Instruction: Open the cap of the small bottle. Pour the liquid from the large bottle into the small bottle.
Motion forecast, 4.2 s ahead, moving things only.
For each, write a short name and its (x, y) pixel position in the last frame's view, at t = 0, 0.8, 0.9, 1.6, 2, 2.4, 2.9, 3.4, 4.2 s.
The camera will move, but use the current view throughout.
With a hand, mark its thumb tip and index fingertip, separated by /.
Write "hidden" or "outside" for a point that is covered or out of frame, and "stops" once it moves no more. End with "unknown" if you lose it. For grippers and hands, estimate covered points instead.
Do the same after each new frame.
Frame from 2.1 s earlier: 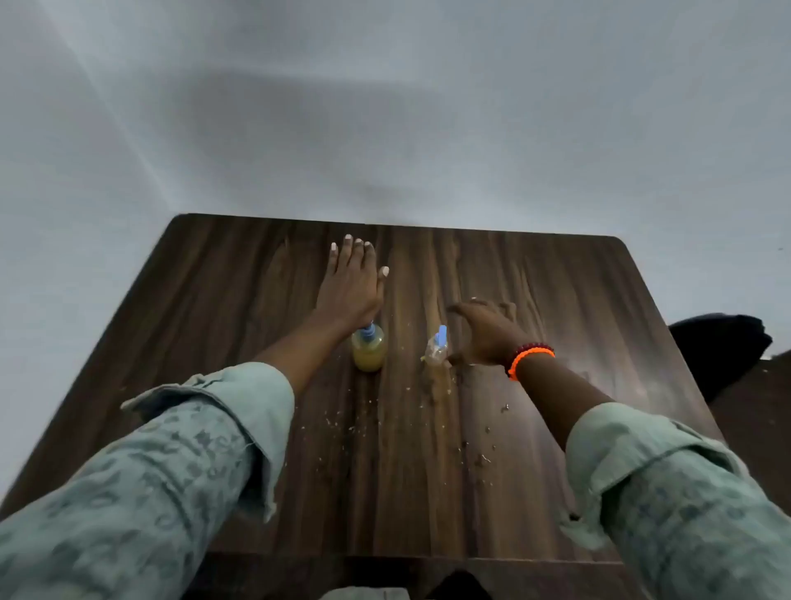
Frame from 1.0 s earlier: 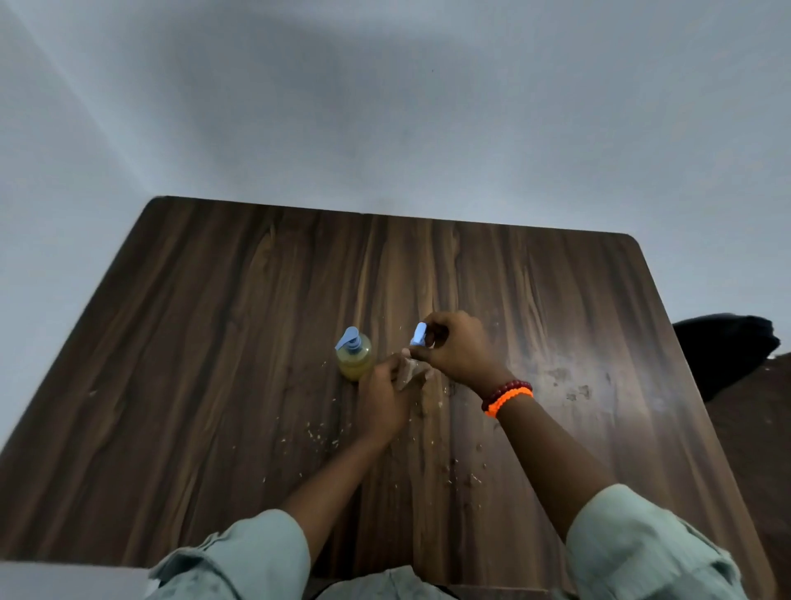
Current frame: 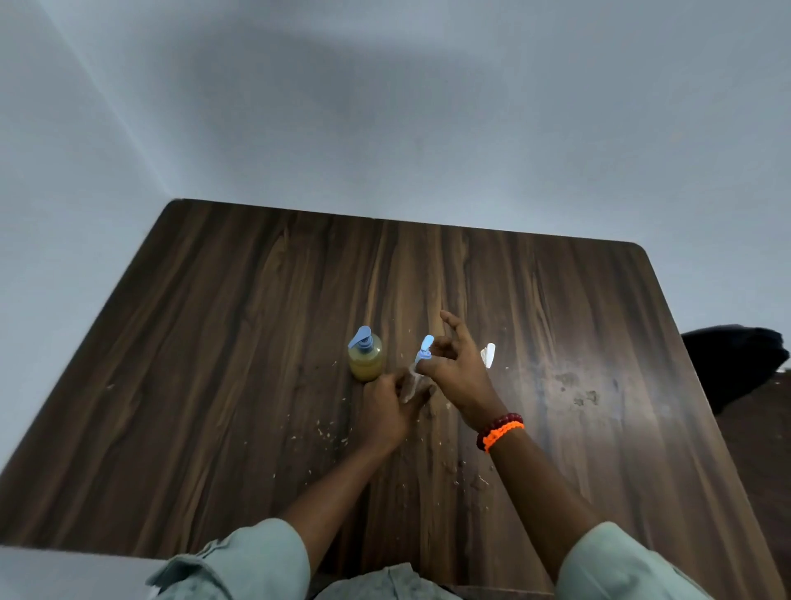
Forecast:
small clear plastic bottle: (414, 384) (405, 387) (404, 386) (374, 415) (359, 411) (333, 407) (347, 394) (383, 405) (398, 424)
small blue pump cap with white tube: (425, 349) (416, 346) (421, 336) (421, 364) (426, 369) stops
large yellow-green bottle with blue pump: (366, 355) (366, 355) (366, 355) (366, 355) (366, 355) (366, 362) (400, 407) (435, 518) (441, 524)
left hand: (432, 384)/(425, 383) (420, 391)/(412, 389) (422, 391)/(412, 393) (393, 418)/(379, 410) (378, 414)/(366, 403) (351, 408)/(339, 404) (366, 397)/(355, 395) (401, 417)/(397, 402) (412, 443)/(406, 410)
right hand: (416, 361)/(438, 321) (404, 359)/(428, 325) (411, 346)/(430, 320) (425, 372)/(428, 358) (365, 382)/(370, 321) (351, 383)/(363, 338) (379, 405)/(390, 372) (424, 464)/(413, 471) (457, 422)/(416, 472)

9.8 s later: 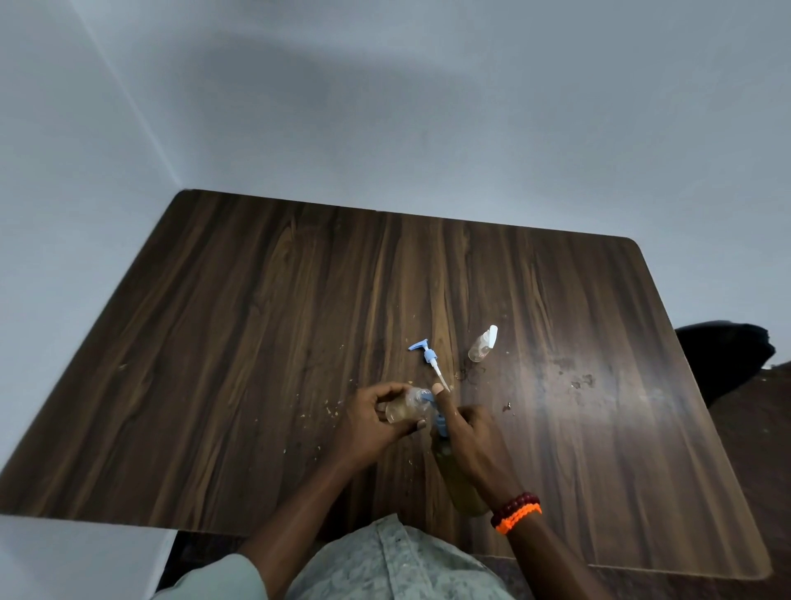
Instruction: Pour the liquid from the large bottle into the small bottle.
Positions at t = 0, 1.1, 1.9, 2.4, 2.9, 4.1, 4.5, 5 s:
large yellow-green bottle with blue pump: (450, 466) (451, 466) (451, 469) (452, 469) (456, 489) (457, 457) (457, 450) (449, 443)
left hand: (421, 422)/(413, 390) (423, 423)/(414, 391) (423, 425)/(415, 393) (423, 425)/(415, 393) (419, 439)/(416, 407) (425, 421)/(419, 389) (428, 419)/(420, 385) (422, 416)/(414, 385)
right hand: (434, 388)/(440, 440) (437, 386)/(439, 439) (436, 385)/(435, 438) (441, 387)/(439, 437) (420, 427)/(427, 424) (419, 458)/(442, 381) (424, 442)/(442, 380) (417, 435)/(434, 379)

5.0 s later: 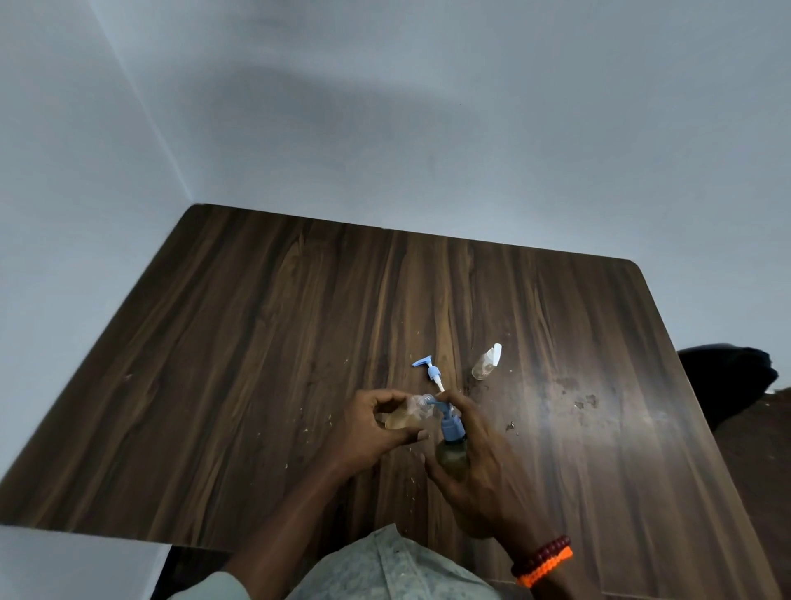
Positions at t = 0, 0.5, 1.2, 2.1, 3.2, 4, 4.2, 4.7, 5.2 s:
large yellow-green bottle with blue pump: (455, 461) (451, 454) (446, 450) stops
right hand: (422, 452)/(440, 396) (422, 441)/(442, 389) (417, 442)/(435, 381) (415, 440)/(427, 385) (411, 436)/(426, 380) (415, 443)/(433, 384) (413, 442)/(431, 383) (413, 443)/(425, 386) (417, 440)/(432, 385)

